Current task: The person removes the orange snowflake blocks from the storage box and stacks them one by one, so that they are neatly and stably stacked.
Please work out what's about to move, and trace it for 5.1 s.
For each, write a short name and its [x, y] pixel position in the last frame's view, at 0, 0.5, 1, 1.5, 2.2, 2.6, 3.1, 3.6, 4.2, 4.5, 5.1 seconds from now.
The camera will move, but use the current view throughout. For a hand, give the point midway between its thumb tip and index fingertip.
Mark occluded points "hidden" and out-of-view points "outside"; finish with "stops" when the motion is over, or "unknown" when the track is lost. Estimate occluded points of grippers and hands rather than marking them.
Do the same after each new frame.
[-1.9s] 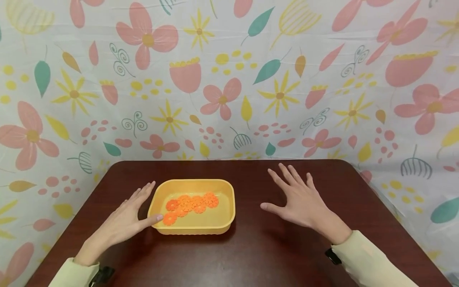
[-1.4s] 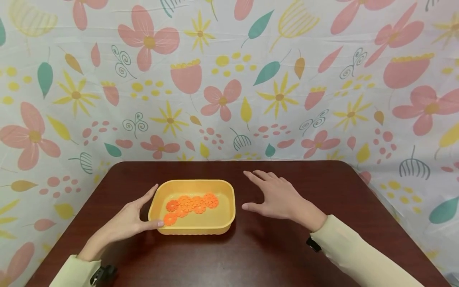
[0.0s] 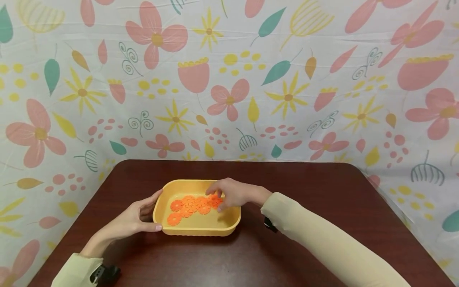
orange snowflake block: [216, 203] [216, 203] [212, 203] [211, 205] [208, 209] [208, 212] [208, 213] [208, 211] stops
right hand: [219, 204] [218, 206] [217, 204] [218, 205] [215, 210] [216, 213] [217, 215] [216, 214] [213, 215] stops

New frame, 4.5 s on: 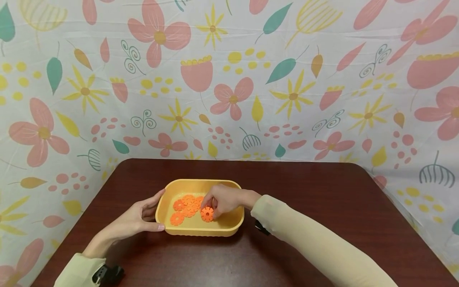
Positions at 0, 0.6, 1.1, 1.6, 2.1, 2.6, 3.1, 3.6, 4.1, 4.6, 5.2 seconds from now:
orange snowflake block: [207, 214] [207, 212] [207, 215] [206, 212] [212, 195] [254, 183] [273, 196] [274, 200] stops
right hand: [215, 215] [213, 214] [215, 216] [214, 214] [218, 197] [261, 185] [280, 196] [282, 200] [282, 203] stops

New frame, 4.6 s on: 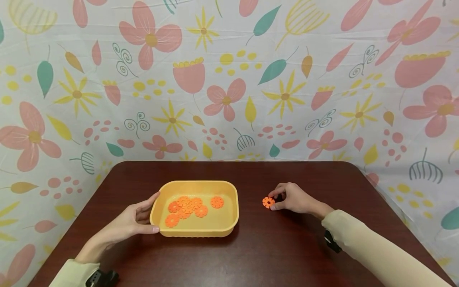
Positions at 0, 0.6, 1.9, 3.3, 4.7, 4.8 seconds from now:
right hand: [277, 203] [276, 203] [251, 195] [210, 208] [220, 198] [222, 198]

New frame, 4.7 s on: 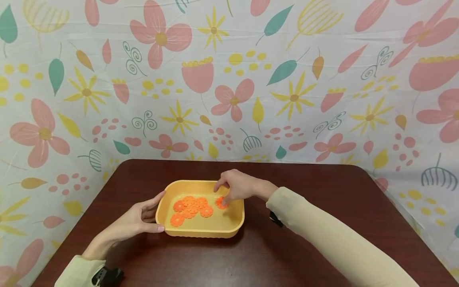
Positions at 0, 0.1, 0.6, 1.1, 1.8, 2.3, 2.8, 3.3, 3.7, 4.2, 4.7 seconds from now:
orange snowflake block: [222, 203] [222, 203] [222, 203] [222, 203] [222, 203] [222, 206] [216, 213] [214, 217] [212, 215] [212, 214] [213, 209]
right hand: [226, 199] [228, 199] [232, 204] [231, 205] [227, 193] [228, 205] [224, 213] [221, 218] [219, 217] [219, 218] [220, 210]

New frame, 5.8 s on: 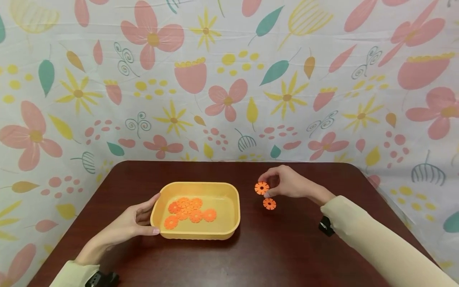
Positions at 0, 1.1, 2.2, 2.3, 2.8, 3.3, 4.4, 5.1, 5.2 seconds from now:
orange snowflake block: [262, 188] [271, 203] [270, 203] [269, 203] [269, 203] [270, 203] [270, 203] hidden hidden
right hand: [268, 190] [279, 204] [276, 204] [277, 204] [276, 205] [277, 204] [235, 197] [218, 206] [218, 207]

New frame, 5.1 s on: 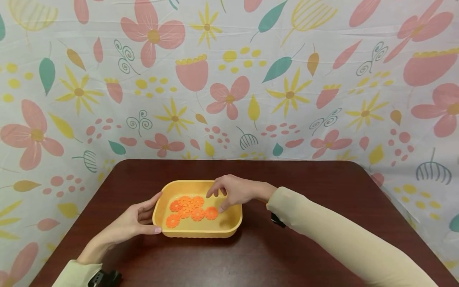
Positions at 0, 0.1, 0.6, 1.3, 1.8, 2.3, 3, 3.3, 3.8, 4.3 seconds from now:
orange snowflake block: [212, 213] [212, 213] [212, 213] [210, 211] [210, 211] [210, 211] [209, 208] [209, 208] [212, 200] [220, 190]
right hand: [220, 205] [220, 206] [217, 213] [218, 213] [218, 213] [218, 212] [216, 211] [216, 210] [219, 201] [227, 192]

